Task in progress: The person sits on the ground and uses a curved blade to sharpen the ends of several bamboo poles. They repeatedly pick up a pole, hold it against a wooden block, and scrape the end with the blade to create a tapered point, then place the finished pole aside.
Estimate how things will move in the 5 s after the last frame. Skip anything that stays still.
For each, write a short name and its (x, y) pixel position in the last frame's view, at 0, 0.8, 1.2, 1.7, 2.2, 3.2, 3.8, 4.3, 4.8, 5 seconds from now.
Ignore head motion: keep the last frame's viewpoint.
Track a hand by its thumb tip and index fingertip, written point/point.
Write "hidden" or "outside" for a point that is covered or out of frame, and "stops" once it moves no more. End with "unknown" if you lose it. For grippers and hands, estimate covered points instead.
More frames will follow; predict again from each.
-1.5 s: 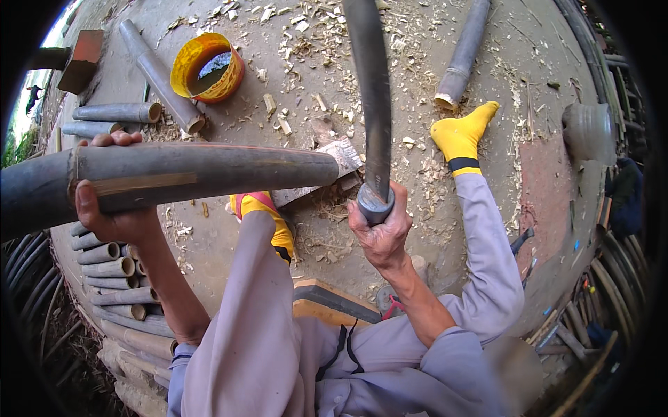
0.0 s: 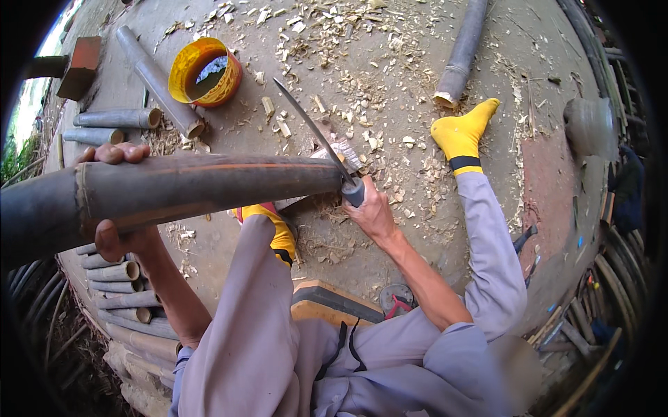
curved machete blade: (326, 146) (386, 144) (376, 131) (378, 132) (406, 129) (408, 132) (331, 144) (333, 147) (324, 148) (352, 125)
dark bamboo pole with tan stripe: (162, 192) (169, 190) (170, 187) (168, 195) (162, 202) (166, 198) (166, 200) (168, 187) (165, 207) (169, 204)
left hand: (101, 246)/(91, 149) (100, 244)/(87, 140) (77, 220)/(86, 171) (82, 230)/(81, 164) (89, 260)/(79, 175) (76, 242)/(73, 180) (89, 276)/(64, 178) (73, 225)/(77, 151) (72, 259)/(61, 186) (74, 271)/(54, 182)

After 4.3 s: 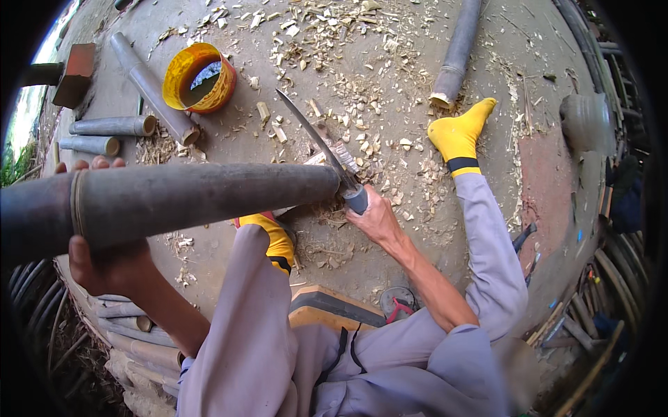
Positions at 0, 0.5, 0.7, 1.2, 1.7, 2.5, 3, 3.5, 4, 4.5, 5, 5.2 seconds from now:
curved machete blade: (327, 152) (318, 153) (345, 129) (379, 140) (368, 135) (331, 141) (335, 135) (347, 131) (329, 152) (328, 173) stops
dark bamboo pole with tan stripe: (162, 200) (160, 220) (164, 218) (162, 227) (161, 222) (162, 232) (161, 222) (165, 230) (165, 218) (168, 188) (420, 49) (420, 26)
left hand: (68, 244)/(70, 167) (70, 277)/(55, 203) (72, 289)/(48, 199) (83, 311)/(47, 205) (61, 288)/(46, 207) (82, 323)/(43, 215) (51, 287)/(41, 214) (74, 324)/(39, 234) (92, 274)/(71, 197) (146, 167)/(183, 136) (260, 200)/(256, 171) (234, 201)/(230, 181)
right hand: (350, 206)/(360, 189) (344, 206)/(355, 192) (347, 202)/(361, 183) (350, 207)/(364, 189) (348, 205)/(363, 184) (348, 207)/(354, 190) (346, 207)/(356, 195) (348, 201)/(358, 183) (344, 212)/(352, 204) (324, 283)/(332, 226) (398, 103)/(410, 103) (408, 82)/(428, 68)

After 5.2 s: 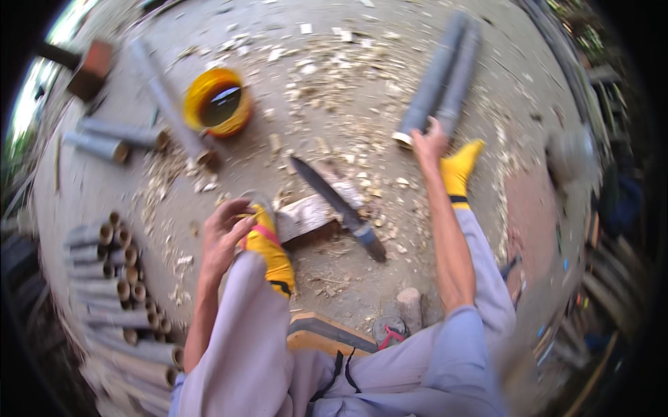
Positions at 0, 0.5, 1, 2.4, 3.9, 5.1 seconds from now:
curved machete blade: (337, 206) (337, 206) (339, 204) (342, 201) (343, 191) (353, 176)
dark bamboo pole with tan stripe: (431, 81) (426, 96) stops
long dark bamboo pole: hidden hidden hidden (182, 255) (205, 188) (202, 205)
short gray bamboo pole: hidden (81, 243) (86, 235) (93, 175) stops
left hand: (252, 220)/(249, 201) (124, 228)/(109, 221) (104, 231)/(99, 217) (152, 234)/(158, 229) (177, 185)/(171, 136) (143, 202)/(128, 147)
right hand: (413, 131)/(432, 118) (425, 231)/(428, 217) (380, 243)/(387, 228) (367, 244)/(378, 230) (347, 240)/(359, 230) (350, 243)/(366, 225)

